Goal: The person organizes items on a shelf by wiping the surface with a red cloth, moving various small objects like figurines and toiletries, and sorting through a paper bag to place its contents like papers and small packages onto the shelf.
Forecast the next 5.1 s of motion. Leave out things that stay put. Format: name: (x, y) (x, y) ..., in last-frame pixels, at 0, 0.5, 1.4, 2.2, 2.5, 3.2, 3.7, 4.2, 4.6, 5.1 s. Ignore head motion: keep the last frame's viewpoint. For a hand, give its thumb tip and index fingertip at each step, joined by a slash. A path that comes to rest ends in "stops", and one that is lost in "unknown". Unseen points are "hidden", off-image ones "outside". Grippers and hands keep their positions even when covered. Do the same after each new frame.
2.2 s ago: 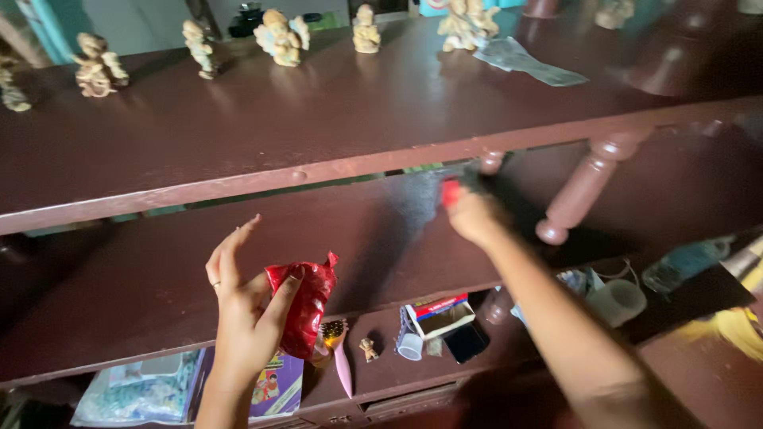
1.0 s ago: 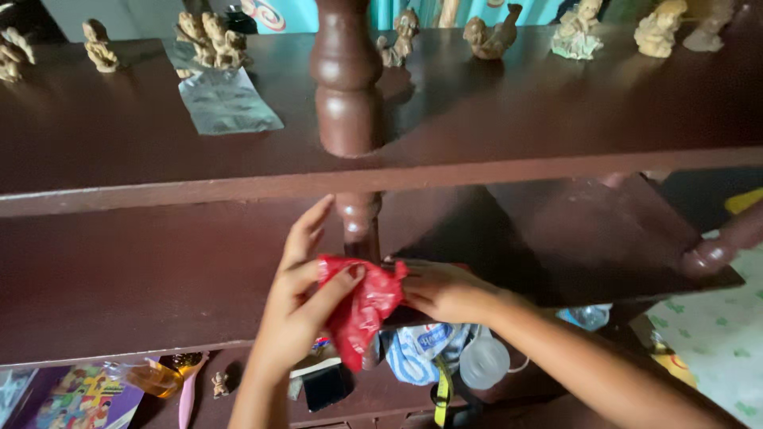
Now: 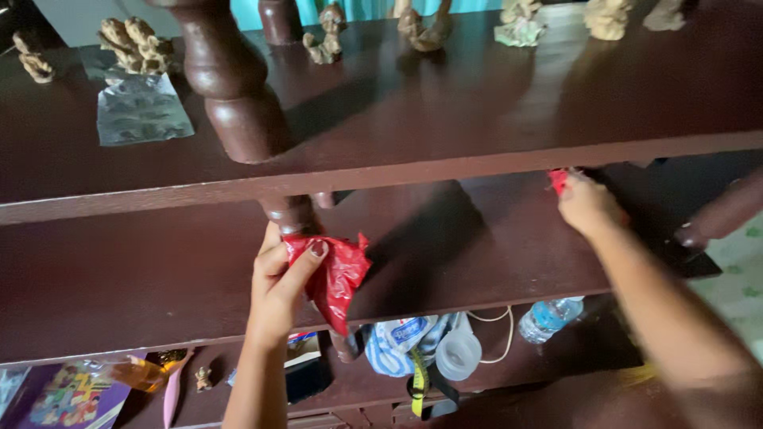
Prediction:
red plastic packet: (334, 274) (315, 270) (312, 268) (268, 287) (226, 307) (221, 307) (386, 305) (400, 352) (486, 256) (496, 272)
red cloth: (560, 181) (486, 215) (603, 204) outside (638, 246) (639, 266) (601, 418) (541, 379) (525, 282) (522, 292)
left hand: (319, 250)/(323, 255) (299, 247)/(304, 252) (293, 244)/(298, 257) (241, 269)/(248, 271) (194, 290)/(194, 291) (202, 296)/(197, 290) (367, 303)/(364, 298) (387, 320)/(389, 319) (467, 223)/(440, 227) (510, 418)/(532, 380)
right hand: (561, 189)/(561, 174) (490, 235)/(490, 235) (594, 212)/(598, 210) outside/(745, 286) (652, 244)/(644, 225) (661, 278)/(652, 262) (663, 356)/(655, 343) (539, 347)/(515, 332) (535, 224)/(525, 203) (442, 276)/(376, 277)

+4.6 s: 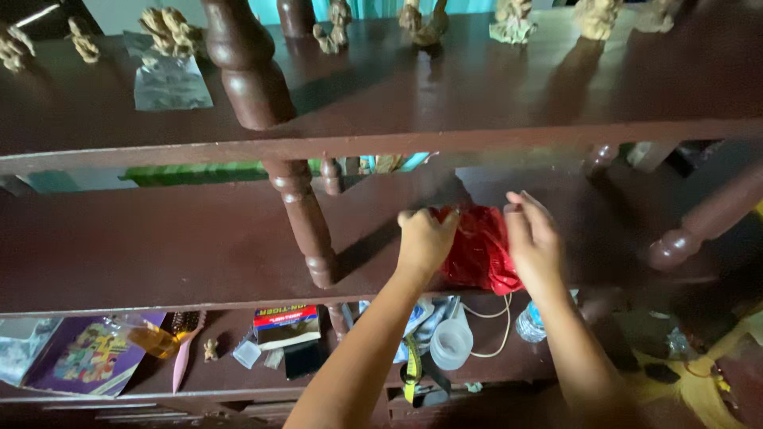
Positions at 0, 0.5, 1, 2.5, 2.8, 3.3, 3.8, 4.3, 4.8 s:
left hand: (454, 212)/(429, 217) (475, 386)/(495, 349) (44, 400)/(72, 351) outside outside outside outside outside outside
right hand: (515, 211)/(508, 191) (418, 254)/(355, 253) outside outside outside/(3, 386) (32, 373)/(42, 380) outside outside outside/(22, 404)

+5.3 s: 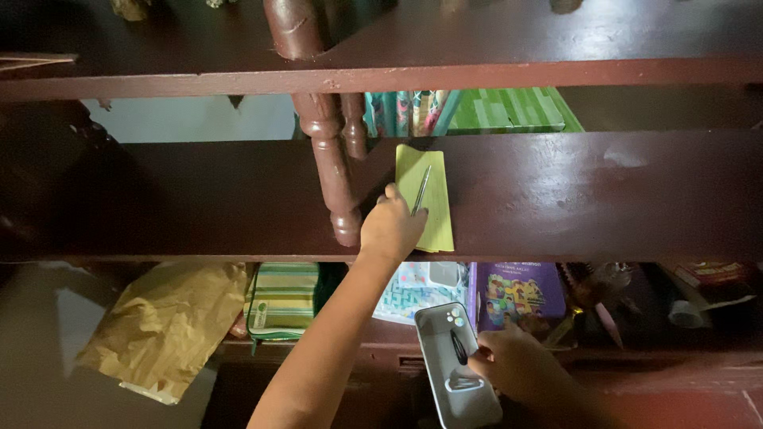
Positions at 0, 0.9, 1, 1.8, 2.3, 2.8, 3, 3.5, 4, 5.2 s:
folded yellow paper: (426, 199) (418, 220) stops
ballpoint pen: (421, 191) (385, 184) (387, 187) (415, 200) (416, 215) (416, 215) (416, 215) (416, 215) hidden hidden
grey phone case with pink strap and hair clips: (458, 365) (415, 210) (414, 210) (419, 214) (413, 229) stops
green striped zip pouch: (284, 302) (284, 302) (284, 302) (284, 302) (284, 302) (284, 302) (284, 302) (281, 311) (136, 369) (96, 209)
left hand: (423, 212)/(392, 194) (378, 229)/(372, 224) (379, 230)/(374, 225) (418, 223)/(393, 218) (373, 269)/(358, 273) (264, 332)/(234, 340) (268, 325)/(237, 330) (281, 322)/(281, 313) (138, 396)/(163, 370) (92, 229)/(72, 214)
right hand: (470, 360)/(479, 356) (429, 203)/(446, 211) (427, 203)/(445, 206) (436, 195)/(457, 214) (412, 242)/(435, 262) (324, 368)/(344, 364) (327, 368)/(342, 361) (334, 320)/(351, 314) (266, 386)/(278, 363) (158, 214)/(205, 221)

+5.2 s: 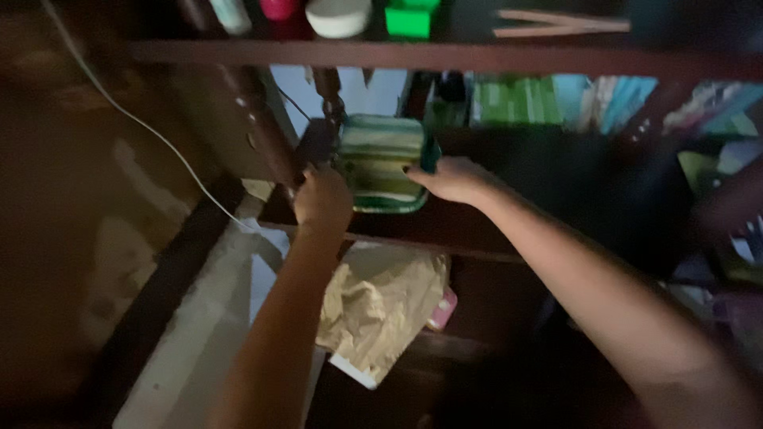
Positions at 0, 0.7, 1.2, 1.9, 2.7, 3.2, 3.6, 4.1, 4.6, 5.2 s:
small pink bottle: (442, 310) (438, 314) (454, 296) (393, 164) hidden hidden hidden hidden hidden hidden
brown paper bag: (379, 307) (379, 307) (379, 307) (379, 307) (379, 307) (379, 307) (370, 322) (371, 337) outside outside
left hand: (336, 185)/(314, 168) (369, 261)/(364, 242) (367, 211)/(367, 191) (344, 169)/(342, 157) (326, 255)/(317, 239) (325, 351)/(318, 345) (327, 350)/(327, 350) (329, 345)/(327, 328) outside outside
right hand: (408, 175)/(438, 188) (438, 302)/(458, 298) (462, 299)/(469, 299) (419, 157)/(421, 155) (431, 199)/(426, 192) (388, 361)/(389, 354) (380, 357)/(364, 350) (429, 297)/(437, 312) (651, 390)/(654, 384) outside

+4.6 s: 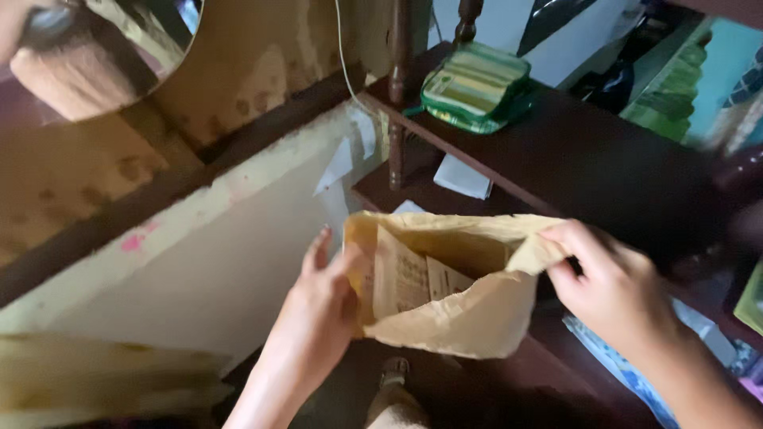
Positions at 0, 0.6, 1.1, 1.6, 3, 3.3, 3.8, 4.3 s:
brown paper bag: (444, 286) outside outside (424, 418) outside hidden hidden hidden
white socks: hidden hidden hidden hidden (369, 379) (315, 398) outside outside
left hand: (348, 288)/(358, 234) outside/(433, 364) outside/(393, 372) outside/(371, 378) outside/(311, 349) outside/(212, 388) outside outside
right hand: (550, 250)/(550, 234) outside/(642, 418) outside/(493, 424) outside (378, 369)/(380, 371) (327, 366)/(315, 354) outside outside

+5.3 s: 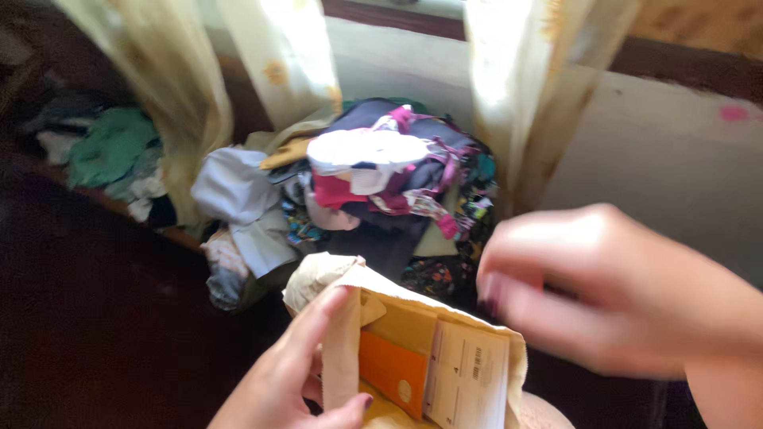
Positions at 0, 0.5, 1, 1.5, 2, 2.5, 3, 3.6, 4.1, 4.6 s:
brown paper bag: (405, 352) (562, 428) outside outside outside outside outside outside outside outside
left hand: (360, 407)/(342, 293) outside/(505, 333) outside outside outside outside outside outside outside outside
right hand: (507, 300)/(502, 288) outside outside/(579, 416) outside outside outside unknown

